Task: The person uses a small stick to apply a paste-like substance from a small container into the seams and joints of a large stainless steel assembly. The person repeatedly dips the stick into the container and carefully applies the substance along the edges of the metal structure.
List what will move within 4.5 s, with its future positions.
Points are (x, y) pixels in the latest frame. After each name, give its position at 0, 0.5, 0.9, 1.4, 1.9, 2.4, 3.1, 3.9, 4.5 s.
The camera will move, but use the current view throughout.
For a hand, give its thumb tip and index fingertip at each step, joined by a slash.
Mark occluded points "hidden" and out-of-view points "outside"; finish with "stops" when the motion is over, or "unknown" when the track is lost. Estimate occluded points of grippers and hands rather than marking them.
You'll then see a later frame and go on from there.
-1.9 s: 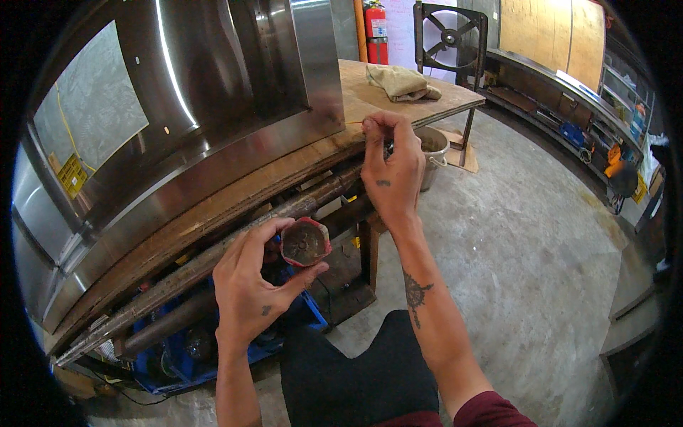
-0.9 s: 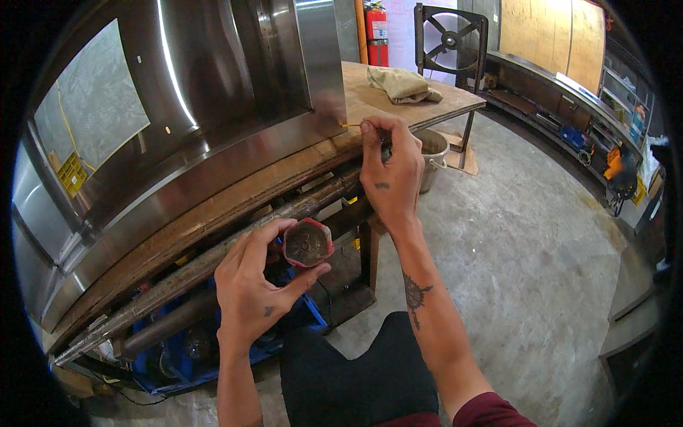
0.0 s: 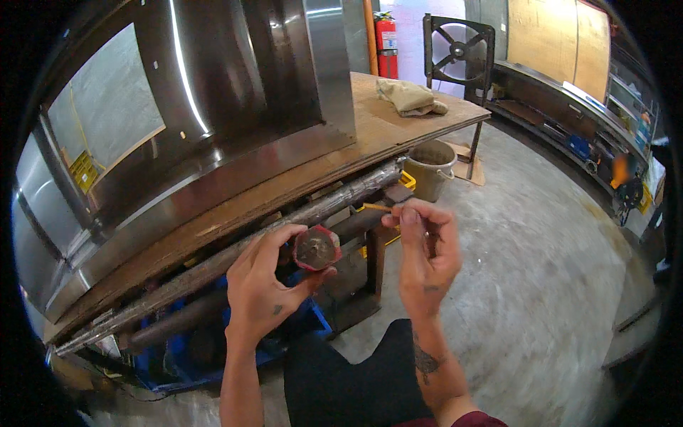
thin wooden applicator stick: (379, 207) (328, 239) (330, 239) (366, 129) (358, 134) (356, 134) (356, 134) (342, 248) (349, 222)
right hand: (403, 215)/(405, 210) (337, 253)/(340, 238) (349, 242)/(355, 230) (379, 133)/(386, 132) (368, 140)/(375, 137) (368, 139)/(372, 135) (366, 140)/(372, 136) (361, 248)/(363, 238) (369, 221)/(375, 211)

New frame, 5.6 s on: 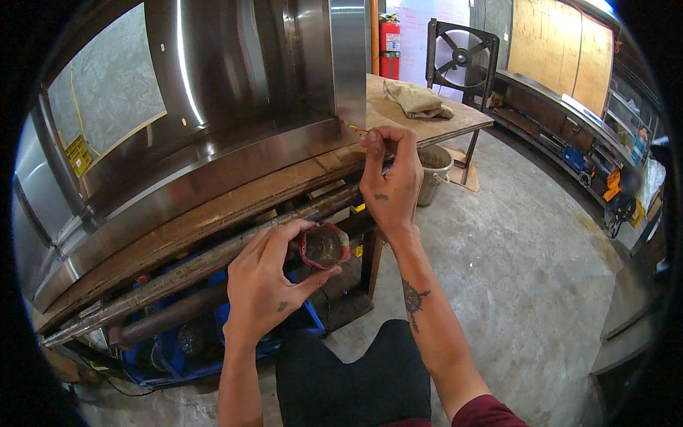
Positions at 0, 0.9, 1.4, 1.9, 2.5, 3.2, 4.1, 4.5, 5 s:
thin wooden applicator stick: (360, 130) (372, 134) (341, 244) (346, 240) (358, 124) (353, 124) (350, 121) stops
right hand: (369, 137)/(378, 135) (383, 144)/(392, 142) (354, 249)/(358, 238) (364, 245)/(368, 233) (363, 136)/(372, 130) (360, 137)/(369, 131) (361, 134)/(367, 129) (360, 132)/(364, 128) (354, 136)/(363, 129)

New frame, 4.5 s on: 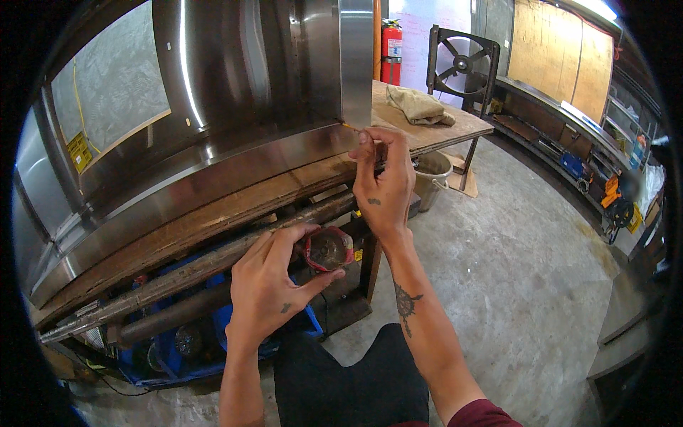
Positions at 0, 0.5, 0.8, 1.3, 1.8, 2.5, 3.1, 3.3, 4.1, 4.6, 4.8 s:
thin wooden applicator stick: (353, 127) (352, 128) (352, 127) (352, 128) (373, 183) (345, 236) (366, 208) (383, 190) hidden hidden hidden
left hand: (335, 274)/(311, 230) (334, 274)/(310, 230) (334, 274)/(310, 230) (335, 273)/(309, 230) (328, 278)/(306, 230) (337, 271)/(314, 229) (337, 283)/(308, 233) (337, 276)/(300, 222) unknown
right hand: (364, 138)/(368, 134) (359, 141)/(367, 135) (360, 140)/(368, 134) (363, 139)/(368, 133) (396, 193)/(397, 190) (357, 238)/(360, 226) (396, 195)/(398, 192) (416, 167)/(409, 168) unknown

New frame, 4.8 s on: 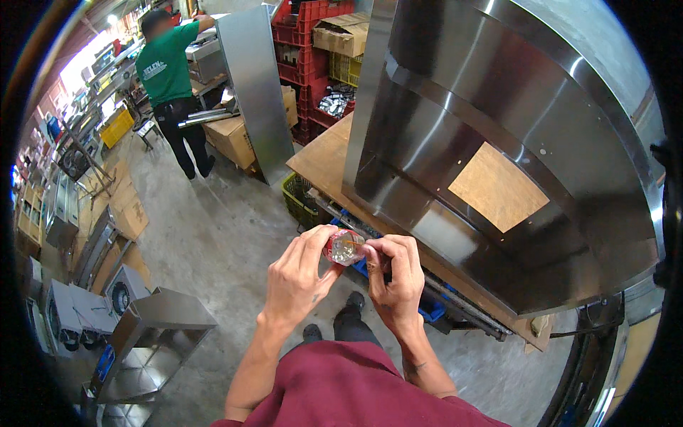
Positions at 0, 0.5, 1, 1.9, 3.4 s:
small red-rimmed paste cup: (345, 248) (396, 169) (389, 149) (390, 178) (386, 182)
thin wooden applicator stick: (359, 248) (411, 166) (431, 93) hidden hidden
left hand: (336, 264)/(331, 228) (389, 185)/(389, 150) (398, 164)/(380, 138) (400, 192)/(384, 166) (395, 195)/(379, 170)
right hand: (362, 252)/(372, 243) (410, 175)/(419, 165) (438, 101)/(442, 98) (416, 80)/(417, 75) (414, 84)/(416, 77)

